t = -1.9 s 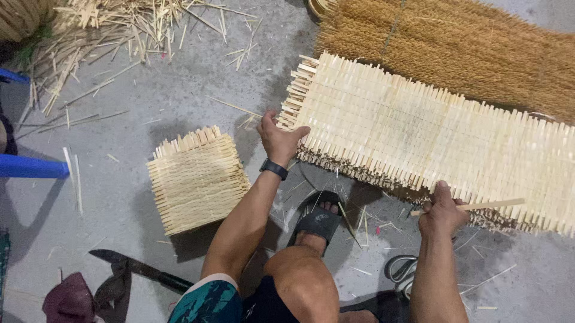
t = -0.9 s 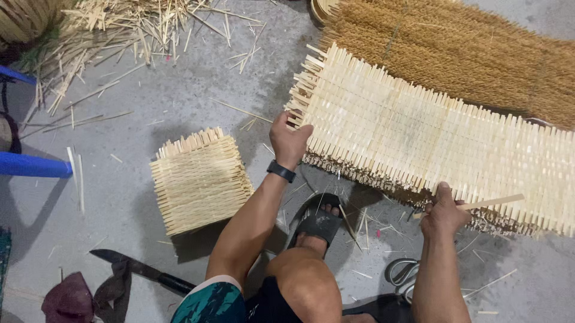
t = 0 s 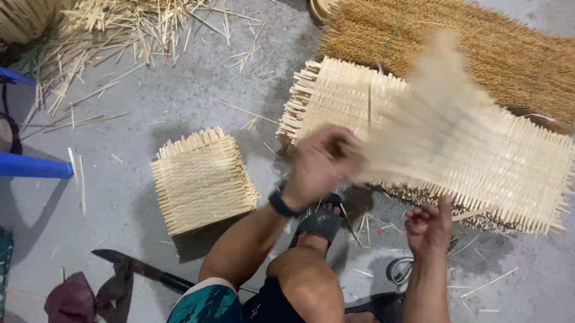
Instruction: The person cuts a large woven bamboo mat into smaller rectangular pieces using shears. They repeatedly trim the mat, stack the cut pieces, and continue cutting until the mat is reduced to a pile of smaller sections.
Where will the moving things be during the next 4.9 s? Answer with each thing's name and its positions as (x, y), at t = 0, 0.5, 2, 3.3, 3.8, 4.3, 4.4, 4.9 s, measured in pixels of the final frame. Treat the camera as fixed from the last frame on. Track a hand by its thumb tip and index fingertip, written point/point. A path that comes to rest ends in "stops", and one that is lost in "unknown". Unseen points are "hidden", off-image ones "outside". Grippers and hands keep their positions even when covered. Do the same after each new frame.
woven bamboo mat: (429, 121) (456, 144) (431, 145) (447, 155) (444, 148) (463, 149) (466, 158) (426, 149)
thin bamboo measuring strip: (469, 214) (551, 251) (426, 212) (439, 198) (423, 205) (494, 238) (476, 234) (379, 173)
left hand: (361, 160)/(356, 145) (339, 152)/(337, 144) (317, 121)/(304, 102) (307, 133)/(307, 125) (344, 151)/(345, 150) (334, 159)/(335, 146) (329, 157)/(329, 146) (316, 154)/(316, 150)
right hand: (455, 196)/(434, 212) (523, 230)/(522, 210) (412, 191)/(391, 201) (423, 172)/(421, 179) (414, 183)/(409, 194) (464, 206)/(460, 208) (453, 205)/(451, 211) (402, 189)/(398, 178)

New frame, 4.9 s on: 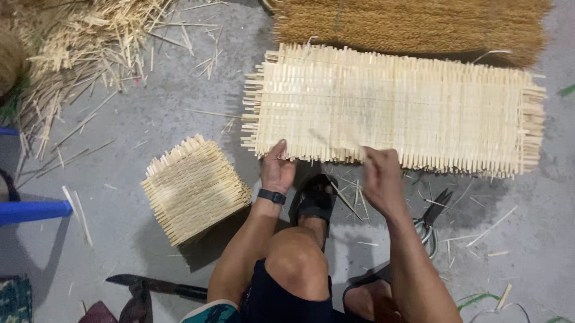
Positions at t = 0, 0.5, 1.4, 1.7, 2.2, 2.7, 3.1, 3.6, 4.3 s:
woven bamboo mat: (394, 112) (392, 118) (400, 117) (400, 122) (394, 123) stops
large metal shears: (429, 222) (429, 222) (427, 227) (422, 231) (349, 210) (342, 201) (343, 195) (339, 193) (341, 186)
thin bamboo measuring strip: (341, 148) (276, 138) (300, 142) (301, 145) (297, 145) (292, 147) (293, 149) stops
left hand: (283, 143)/(284, 139) (292, 138)/(293, 135) (291, 140)/(295, 135) (307, 146)/(306, 141) (313, 146)/(312, 143) (310, 147)/(312, 146) (310, 149)/(311, 147) stops
right hand: (368, 160)/(363, 150) (297, 141)/(299, 135) (407, 241)/(439, 242) (400, 232)/(400, 236) (334, 209)/(331, 222) (329, 203)/(323, 213) (330, 195)/(322, 212) (325, 203)/(328, 212) (329, 199)/(329, 205)

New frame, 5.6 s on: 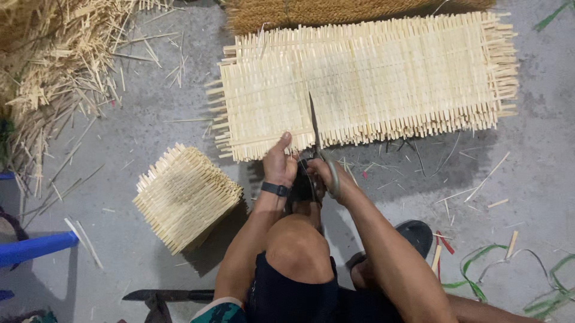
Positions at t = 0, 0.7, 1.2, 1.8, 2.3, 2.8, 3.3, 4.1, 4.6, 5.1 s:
woven bamboo mat: (359, 90) (363, 88) (365, 88) (369, 94) (376, 91) (381, 89) (404, 86) (404, 86) (404, 86) (412, 89)
square woven bamboo piece: hidden hidden hidden hidden hidden hidden (252, 108) (160, 200) (181, 208) (181, 208)
large metal shears: (320, 151) (317, 142) (318, 144) (320, 123) (321, 111) (321, 102) (339, 98) (318, 129) (405, 116) (394, 99)
thin bamboo measuring strip: (271, 138) (272, 139) (272, 140) (274, 140) (277, 141) (277, 140) (261, 142) (280, 120) (359, 100) (355, 124)
left hand: (286, 134)/(287, 132) (286, 136)/(290, 134) (285, 137)/(287, 134) (288, 139)/(291, 134) (289, 139)/(291, 133) (288, 138)/(289, 131) (274, 139)/(277, 133) (157, 224)/(153, 213) (182, 204)/(155, 198) (334, 126)/(311, 126)
right hand: (312, 161)/(309, 175) (311, 157)/(313, 166) (311, 160)/(313, 169) (317, 140)/(319, 146) (315, 123)/(316, 142) (314, 110)/(316, 132) (313, 122)/(322, 122) (301, 154)/(304, 148) (367, 142)/(376, 134) (394, 128)/(392, 116)

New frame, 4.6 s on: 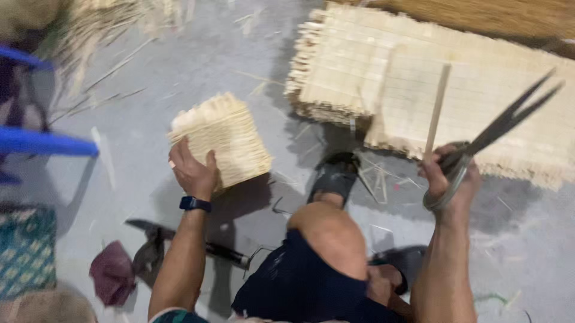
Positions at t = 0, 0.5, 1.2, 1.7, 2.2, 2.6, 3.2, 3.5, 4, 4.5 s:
woven bamboo mat: (476, 117) (476, 122) (480, 133) (447, 92) (379, 111) (380, 114) (382, 110) (377, 108) (381, 113) (379, 115)
large metal shears: (481, 144) (471, 124) (459, 118) outside (362, 224) (359, 192) (352, 192) (357, 186) (358, 178) (362, 177)
thin bamboo measuring strip: (438, 112) (416, 135) (416, 137) (371, 114) (325, 124) (328, 128) (334, 133) (314, 132) (315, 133) (310, 135)
left hand: (214, 152)/(191, 136) (392, 130)/(365, 121) (405, 132)/(399, 117) (339, 104)/(340, 75) (302, 117)/(302, 101) (301, 121)/(303, 105) (328, 152)/(311, 103) (340, 151)/(357, 137) (339, 153)/(355, 141) (340, 155)/(355, 144)
right hand: (427, 156)/(439, 152) (459, 152)/(459, 140) (462, 142)/(472, 130) (559, 209)/(544, 210) (355, 226)/(352, 234) (350, 195)/(343, 213) (341, 203)/(346, 218) (345, 193)/(348, 215) (348, 191)/(348, 200) (352, 189)/(352, 200)

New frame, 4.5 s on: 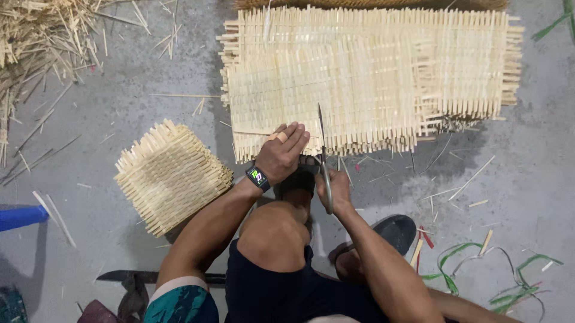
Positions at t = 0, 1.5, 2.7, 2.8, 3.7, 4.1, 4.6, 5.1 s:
woven bamboo mat: (325, 99) (341, 106) (349, 103) (349, 103) (351, 101) (357, 102) (361, 99) (364, 100)
large metal shears: (324, 161) (337, 140) (330, 132) (331, 132) (335, 123) (333, 119) (336, 120) (326, 116)
thin bamboo measuring strip: (261, 134) (270, 134) (268, 138) stops
right hand: (318, 175)/(321, 186) (332, 142)/(327, 154) (322, 148)/(322, 155) (321, 148)/(317, 145) (323, 138)/(324, 139) (328, 144)/(329, 141) (330, 128)/(327, 146) (317, 138)/(324, 139)

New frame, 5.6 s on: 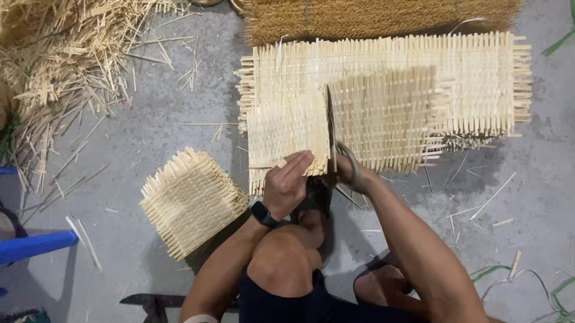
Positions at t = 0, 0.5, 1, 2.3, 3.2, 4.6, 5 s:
woven bamboo mat: (382, 121) (383, 144) (383, 144) (365, 156) (276, 160) (182, 219) (182, 219)
square woven bamboo piece: hidden (273, 112) (274, 134) (178, 203) (178, 203) hidden hidden
large metal shears: (334, 144) (323, 196) (332, 214) stops
thin bamboo measuring strip: (270, 168) hidden hidden (299, 202) (244, 222) (309, 180) (409, 151)
left hand: (298, 172)/(310, 154) (287, 155)/(280, 138) (296, 186)/(301, 179) (322, 174)/(316, 176) (244, 193)/(239, 200) (302, 156)/(326, 158) (265, 137)/(258, 142)
right hand: (328, 152)/(326, 171) (324, 218)/(346, 204) (296, 151)/(296, 145) (395, 169)/(418, 159) (339, 178)/(351, 154) (325, 191)/(320, 189) (382, 156)/(379, 166)

